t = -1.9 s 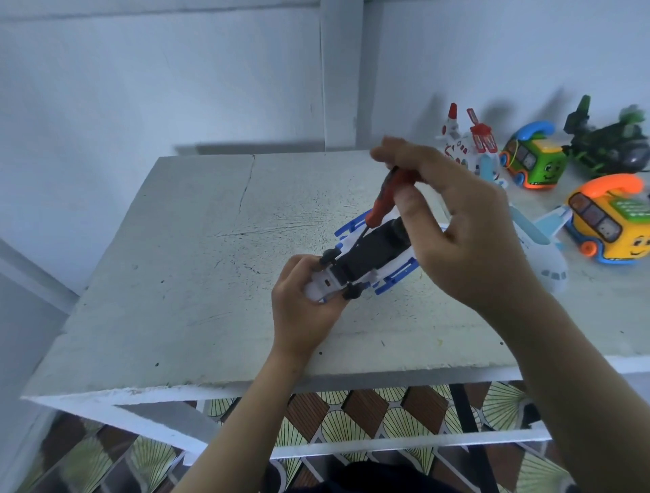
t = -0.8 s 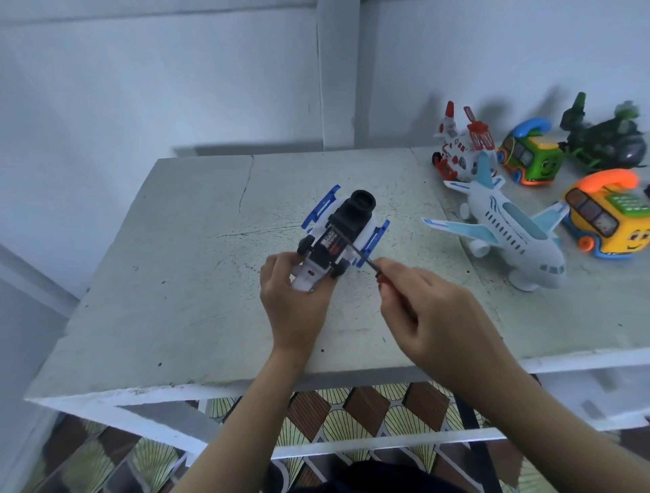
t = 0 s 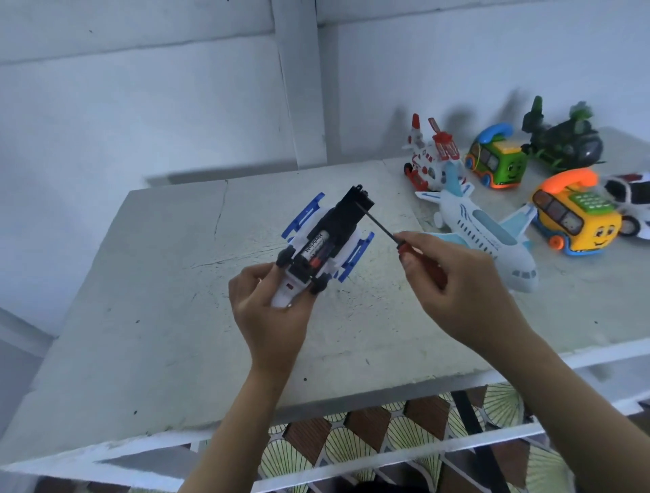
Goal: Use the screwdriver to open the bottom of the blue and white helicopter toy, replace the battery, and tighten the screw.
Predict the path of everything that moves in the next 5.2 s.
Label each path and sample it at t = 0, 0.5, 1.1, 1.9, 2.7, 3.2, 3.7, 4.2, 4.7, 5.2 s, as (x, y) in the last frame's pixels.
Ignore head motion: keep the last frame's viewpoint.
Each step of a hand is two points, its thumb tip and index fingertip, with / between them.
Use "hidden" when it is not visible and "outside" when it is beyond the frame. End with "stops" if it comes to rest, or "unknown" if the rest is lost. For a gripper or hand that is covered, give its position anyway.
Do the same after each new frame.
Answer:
blue and white toy helicopter: (321, 244) (412, 174) (618, 112) outside outside outside outside outside outside outside
red-handled screwdriver: (404, 247) (523, 196) outside outside outside outside outside outside outside outside
red battery: (319, 259) (408, 189) (620, 125) outside outside outside outside outside outside hidden
black battery with white label: (315, 245) (406, 174) (626, 111) outside outside outside outside outside outside outside
left hand: (322, 276)/(292, 257) (402, 205)/(367, 181) (580, 126)/(589, 102) outside outside outside outside outside outside outside
right hand: (405, 254)/(391, 236) (536, 200)/(511, 186) outside outside outside outside outside outside outside outside

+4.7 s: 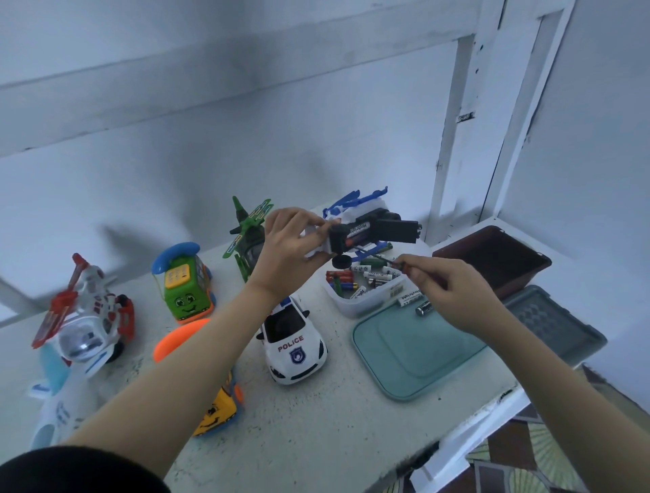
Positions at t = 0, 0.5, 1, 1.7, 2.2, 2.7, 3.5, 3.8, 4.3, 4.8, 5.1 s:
blue and white toy helicopter: (357, 224) (354, 210) (345, 218) (349, 225) (344, 219) (345, 213) (348, 221) (349, 226) stops
red-handled screwdriver: (399, 265) (378, 279) (401, 282) (404, 253) (397, 261) (372, 259) (370, 266) (369, 274) (379, 267) (386, 271) (377, 260)
black battery with white label: (359, 230) (361, 214) (350, 222) (351, 230) hidden hidden hidden hidden hidden hidden hidden
left hand: (335, 238)/(328, 224) (334, 229)/(326, 210) (322, 234)/(318, 216) (327, 239)/(316, 225) (321, 231)/(313, 220) (326, 229)/(316, 214) (326, 235)/(317, 219) (326, 240)/(319, 220) (322, 237)/(327, 221) (317, 244)/(336, 232) (319, 240)/(323, 221)
right hand: (408, 268)/(392, 258) (370, 279)/(367, 273) (402, 282)/(395, 289) (415, 258)/(402, 260) (406, 261)/(395, 266) (376, 262)/(364, 263) (371, 266)/(362, 273) (370, 273)/(364, 281) (383, 266)/(371, 272) (397, 269)/(387, 282) (385, 257)/(370, 263)

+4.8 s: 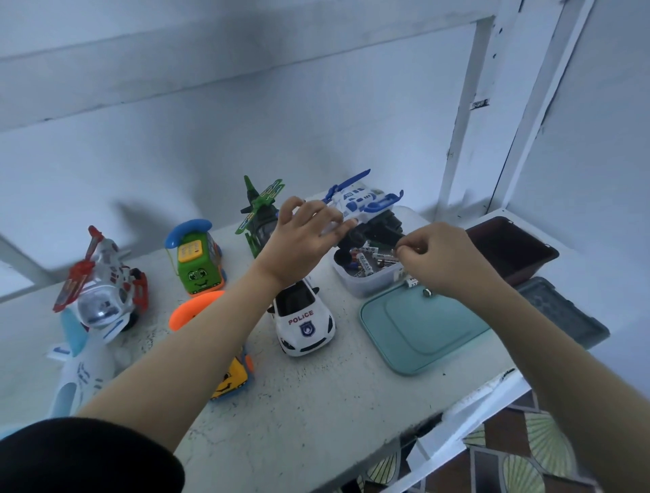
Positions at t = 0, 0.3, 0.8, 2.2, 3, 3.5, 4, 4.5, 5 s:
blue and white toy helicopter: (361, 208) (360, 208) (361, 203) (311, 368) (314, 377) (289, 381) stops
red-handled screwdriver: (397, 249) (389, 236) (383, 241) (396, 363) stops
black and silver battery: (428, 293) (428, 293) (428, 293) (425, 292) (364, 270) (293, 362) (282, 379) (279, 392) hidden
left hand: (329, 223)/(349, 210) (332, 218)/(337, 199) (334, 215)/(348, 203) (284, 400)/(273, 349) (292, 402)/(283, 360) stops
right hand: (409, 247)/(397, 260) (397, 234)/(382, 241) (389, 238)/(380, 251) (441, 306)/(431, 293) (373, 267)/(358, 263) (295, 366)/(284, 351) (296, 375)/(295, 371) (296, 398)/(286, 380) (298, 405)/(299, 408)

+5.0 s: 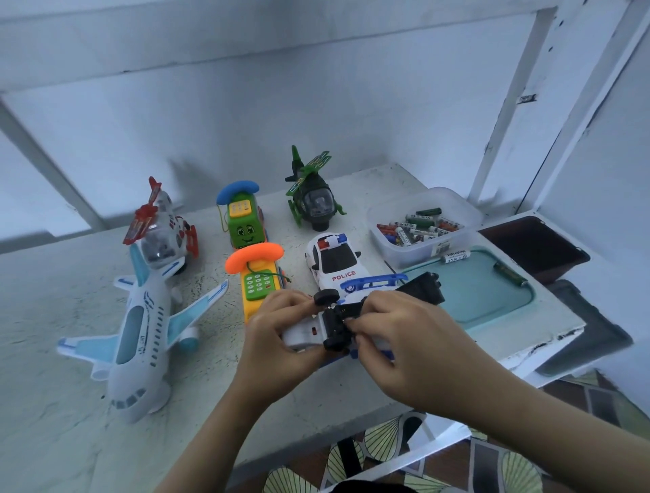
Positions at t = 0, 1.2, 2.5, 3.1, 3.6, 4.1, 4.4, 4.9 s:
blue and white toy helicopter: (343, 321) (380, 306) (361, 308) (369, 308) (356, 311) (355, 312) (353, 314) (348, 312)
black and silver battery: hidden (380, 307) hidden (363, 308) hidden hidden hidden hidden
green battery: (510, 274) (501, 267) (366, 279) (375, 232) (360, 287) (365, 289) (362, 297) (365, 302)
left hand: (345, 338)/(334, 301) (365, 327)/(354, 284) (352, 328)/(340, 296) (351, 328)/(339, 292) (350, 329)/(339, 296) (349, 330)/(336, 300) (347, 331)/(335, 300) (343, 329)/(337, 300)
right hand: (356, 334)/(349, 344) (507, 267)/(512, 267) (365, 283)/(351, 275) (384, 234)/(357, 207) (364, 288)/(346, 275) (363, 289)/(354, 276) (361, 298)/(367, 291) (360, 303)/(350, 308)

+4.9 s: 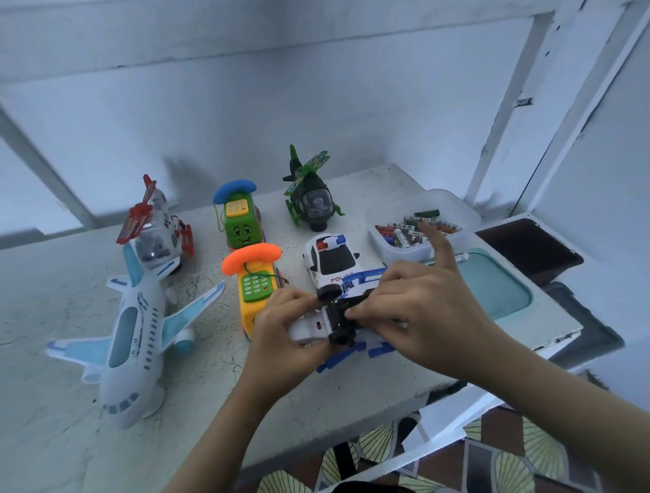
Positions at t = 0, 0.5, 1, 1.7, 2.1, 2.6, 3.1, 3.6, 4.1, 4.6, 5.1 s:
blue and white toy helicopter: (347, 315) (366, 309) (366, 308) (369, 309) (353, 317) (352, 311) (355, 305) (359, 307) (353, 311) (362, 313) (357, 314)
red-handled screwdriver: (437, 322) (437, 322) (437, 322) (437, 322) hidden hidden hidden hidden hidden hidden (429, 309)
white battery: (461, 257) (449, 258) (442, 259) (414, 230) (366, 297) (357, 300) (356, 296) (359, 301) hidden hidden hidden
left hand: (343, 332)/(336, 303) (348, 329)/(336, 299) (350, 327)/(336, 294) (352, 331)/(338, 294) (345, 333)/(335, 304) (345, 330)/(333, 301) (345, 327)/(331, 293) (344, 331)/(331, 300) (335, 334)/(328, 306) (341, 340)/(327, 310) (339, 343)/(321, 308)
right hand: (361, 306)/(350, 311) (395, 263)/(366, 266) (468, 277)/(455, 261) (408, 223)/(389, 217) (358, 300)/(361, 291) (368, 298)/(366, 272) (376, 308)/(371, 282) (388, 306)/(384, 251) (361, 323)/(343, 276) (422, 278)/(402, 251) (423, 313)/(445, 312)

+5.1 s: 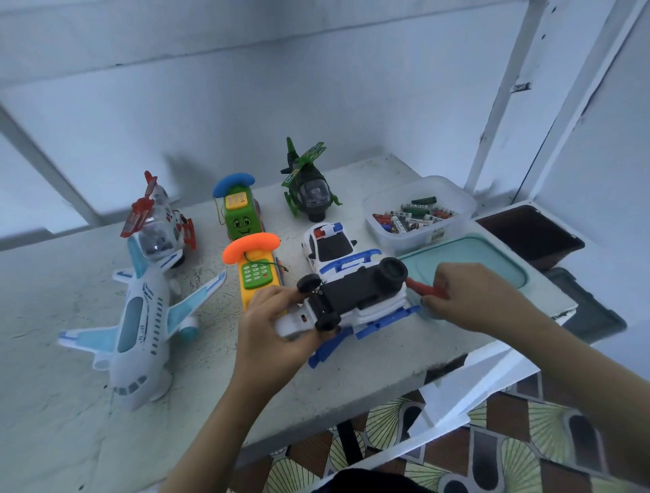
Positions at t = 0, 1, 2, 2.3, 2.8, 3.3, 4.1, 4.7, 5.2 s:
red-handled screwdriver: (425, 290) (371, 236) (360, 233) (339, 216) (326, 221) (329, 236) (335, 229) (323, 227) (332, 239)
left hand: (336, 322)/(319, 291) (326, 327)/(319, 303) (329, 322)/(322, 297) (339, 319)/(326, 292) (338, 325)/(331, 296) stops
right hand: (420, 295)/(442, 293) (379, 219)/(379, 183) (352, 199)/(344, 164) (336, 199)/(324, 136) (311, 229)/(287, 148) (310, 215)/(301, 133) (344, 197)/(311, 144) (310, 225)/(287, 150) (309, 214)/(289, 165)

